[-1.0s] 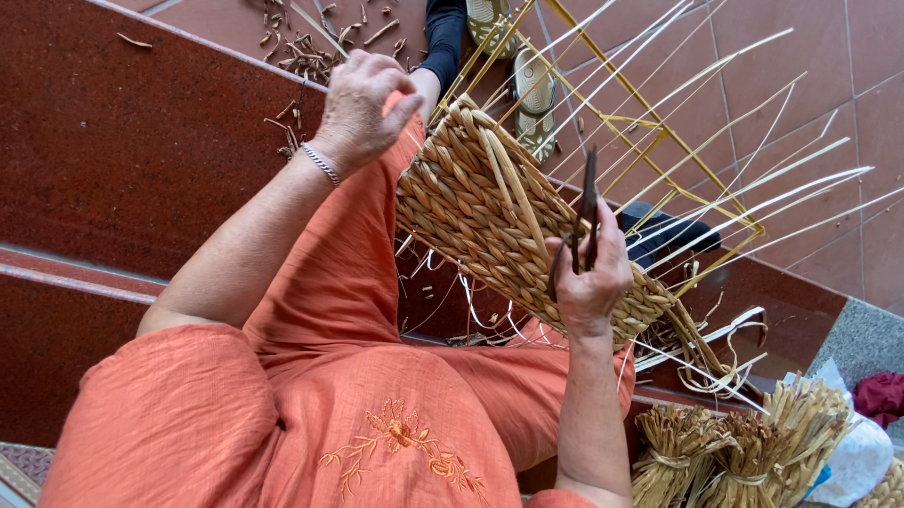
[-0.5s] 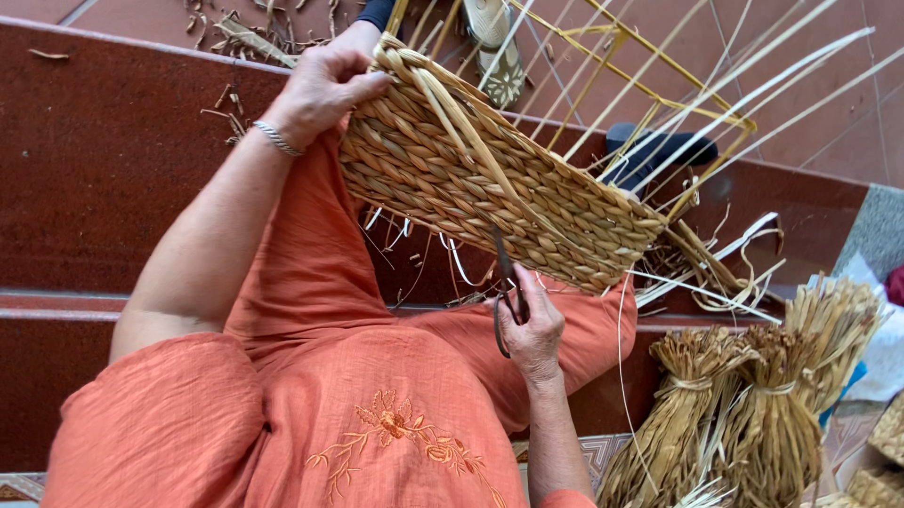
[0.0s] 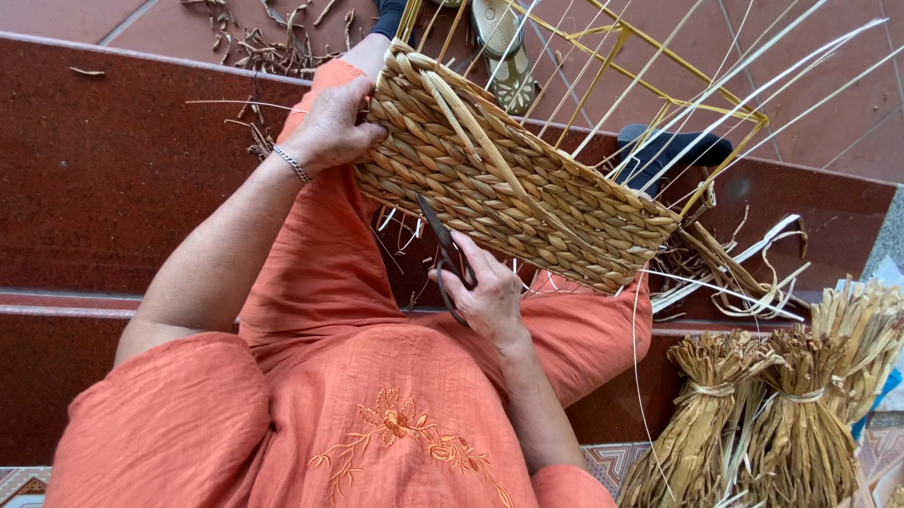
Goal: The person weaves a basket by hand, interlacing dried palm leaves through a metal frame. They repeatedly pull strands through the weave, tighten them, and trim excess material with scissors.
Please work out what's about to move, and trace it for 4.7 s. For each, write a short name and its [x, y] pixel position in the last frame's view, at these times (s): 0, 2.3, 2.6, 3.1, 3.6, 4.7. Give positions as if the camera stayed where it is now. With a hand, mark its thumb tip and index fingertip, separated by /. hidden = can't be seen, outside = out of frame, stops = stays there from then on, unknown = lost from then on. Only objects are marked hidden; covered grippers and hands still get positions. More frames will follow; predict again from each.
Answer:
woven basket on yellow metal frame: [516, 176] [495, 178] [486, 181] [490, 181] [527, 176] [516, 168]
black metal scissors: [445, 251] [611, 406] [611, 406] [611, 406] [611, 406] hidden
left hand: [384, 129]/[385, 97] [344, 80]/[345, 77] [331, 94]/[328, 93] [339, 92]/[334, 96] [381, 82]/[373, 62] [424, 89]/[421, 75]
right hand: [431, 274]/[455, 229] [663, 369]/[656, 367] [691, 274]/[693, 264] [732, 234]/[725, 224] unknown

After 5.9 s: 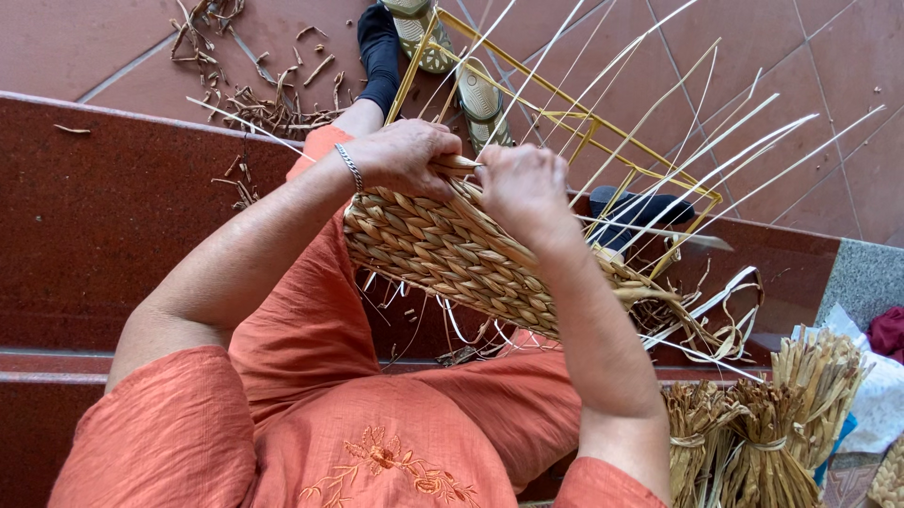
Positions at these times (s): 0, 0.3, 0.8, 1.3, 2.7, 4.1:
left hand: [449, 199]/[440, 170] [461, 158]/[466, 144] [442, 166]/[435, 160] [449, 145]/[465, 124] [460, 182]/[463, 175] [468, 203]/[452, 181]
right hand: [482, 158]/[486, 160] [477, 174]/[482, 180] [464, 179]/[485, 190] [501, 212]/[517, 212] [484, 186]/[505, 183] [513, 181]/[518, 187]

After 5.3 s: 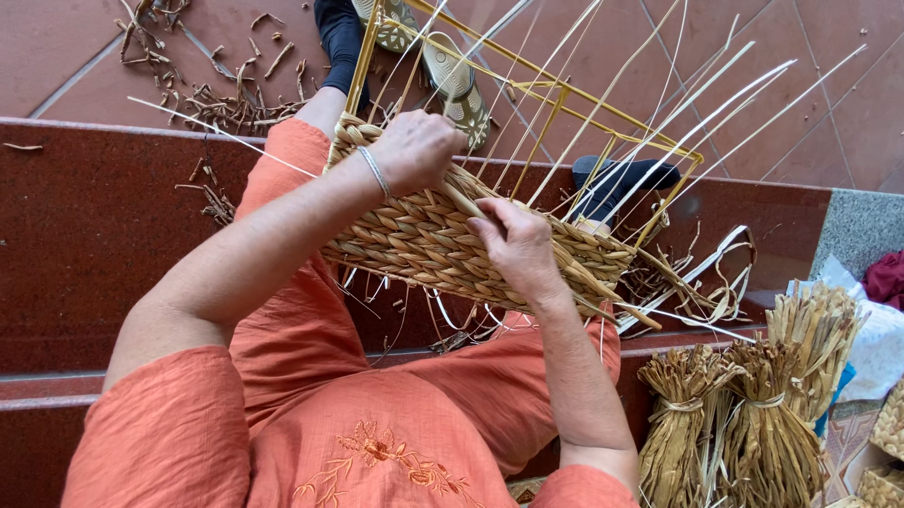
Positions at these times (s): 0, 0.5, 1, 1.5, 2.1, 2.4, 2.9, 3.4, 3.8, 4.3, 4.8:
left hand: [443, 169]/[446, 152] [437, 179]/[467, 163] [451, 187]/[472, 159] [468, 188]/[464, 167] [447, 191]/[444, 185] [454, 157]/[448, 153] [457, 159]/[451, 151] [452, 162]/[453, 167] [456, 180]/[463, 184] [491, 178]/[483, 175] [462, 174]/[462, 175]
right hand: [473, 219]/[477, 205] [501, 169]/[501, 158] [502, 165]/[497, 173] [501, 180]/[503, 179] [467, 176]/[493, 185] [468, 187]/[493, 199] [487, 202]/[507, 219] [549, 220]/[569, 225] [523, 206]/[531, 209] [530, 197]/[538, 195] [484, 181]/[510, 189]

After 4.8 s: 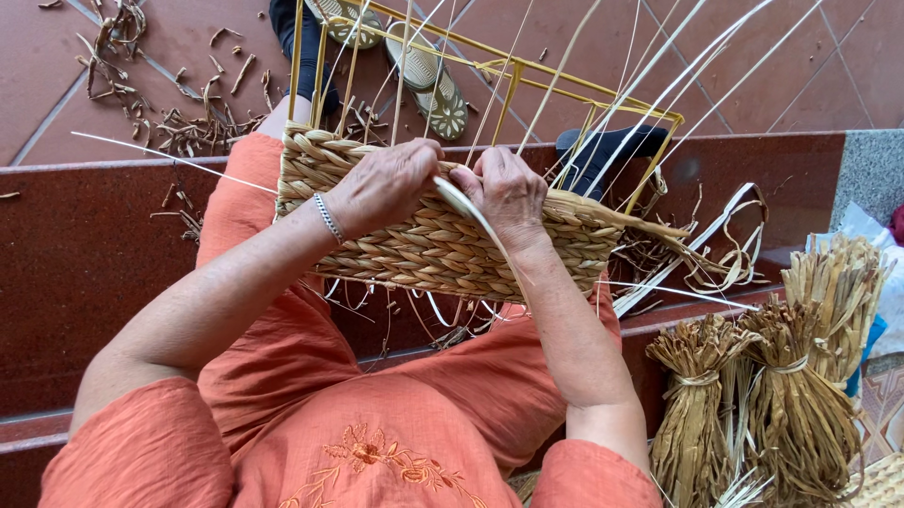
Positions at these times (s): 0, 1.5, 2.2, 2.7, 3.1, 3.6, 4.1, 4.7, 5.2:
black metal scissors: [596, 418] [596, 418] [596, 418] [596, 418] [596, 418] [617, 431] [662, 494] [566, 318] [425, 204]
left hand: [428, 169]/[427, 169] [470, 208]/[453, 185] [468, 161]/[457, 150] [270, 112]/[275, 109] [282, 163]/[279, 154] [284, 155]/[281, 147] [280, 167]/[269, 151] [382, 193]/[397, 174] [369, 191]/[369, 183]
right hand: [453, 172]/[482, 178] [498, 184]/[507, 192] [475, 191]/[504, 201] [658, 320]/[656, 323] [578, 424]/[598, 428] [576, 424]/[601, 421] [635, 432]/[644, 431] [542, 282]/[578, 244] [434, 221]/[427, 164]

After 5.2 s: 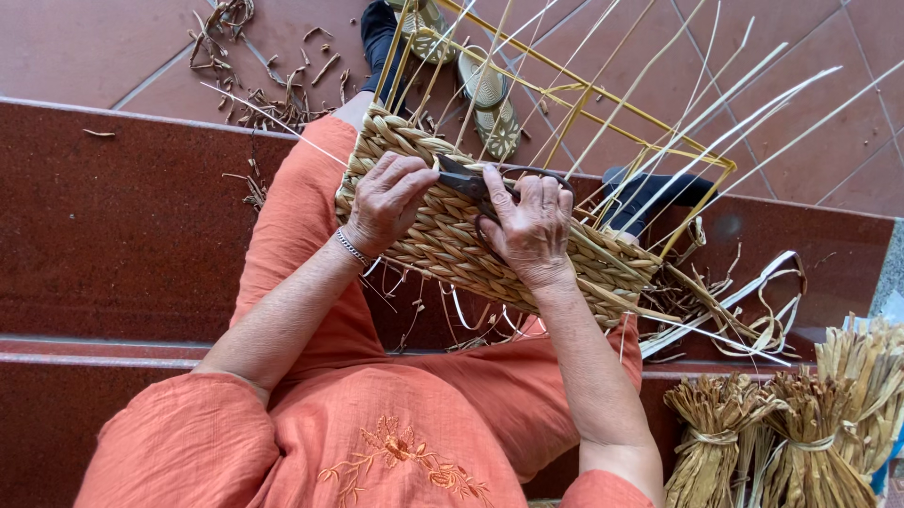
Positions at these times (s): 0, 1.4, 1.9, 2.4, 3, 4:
black metal scissors: [487, 193] [498, 191] [476, 200] [470, 188] [442, 179] [620, 313]
left hand: [430, 181]/[432, 172] [437, 171]/[449, 156] [384, 110]/[374, 104] [421, 119]/[428, 130] [421, 131]/[429, 134] [404, 120]/[409, 107]
right hand: [481, 222]/[488, 165] [497, 234]/[511, 186] [474, 239]/[486, 196] [481, 220]/[488, 187] [469, 207]/[483, 176] [614, 321]/[647, 301]

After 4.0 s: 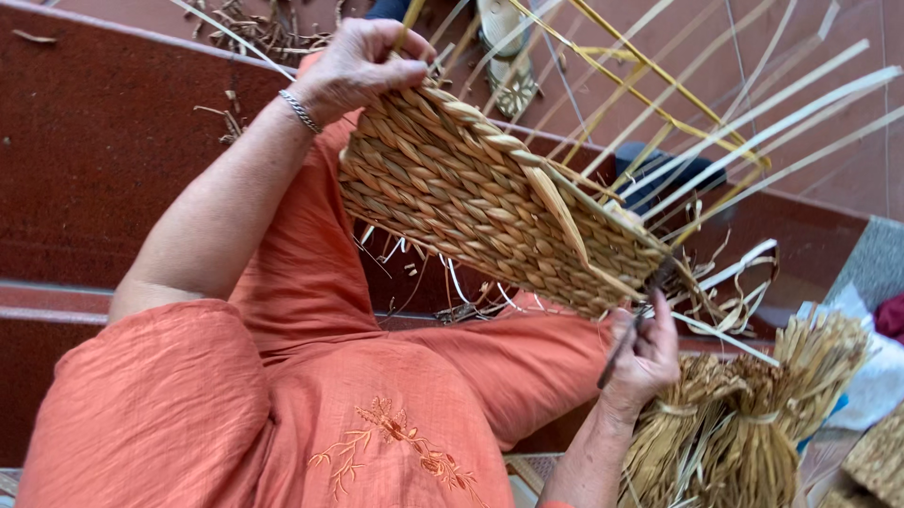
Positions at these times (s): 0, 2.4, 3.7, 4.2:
black metal scissors: [638, 316] [638, 479] hidden hidden
dried palm leaf strand: hidden outside [645, 270] [718, 251]
left hand: [420, 70]/[427, 54] [400, 34]/outside [529, 139]/[540, 119] [533, 160]/[560, 140]
right hand: [617, 312]/[654, 294] [889, 358]/[895, 364] [544, 177]/[559, 181] [619, 178]/[629, 176]

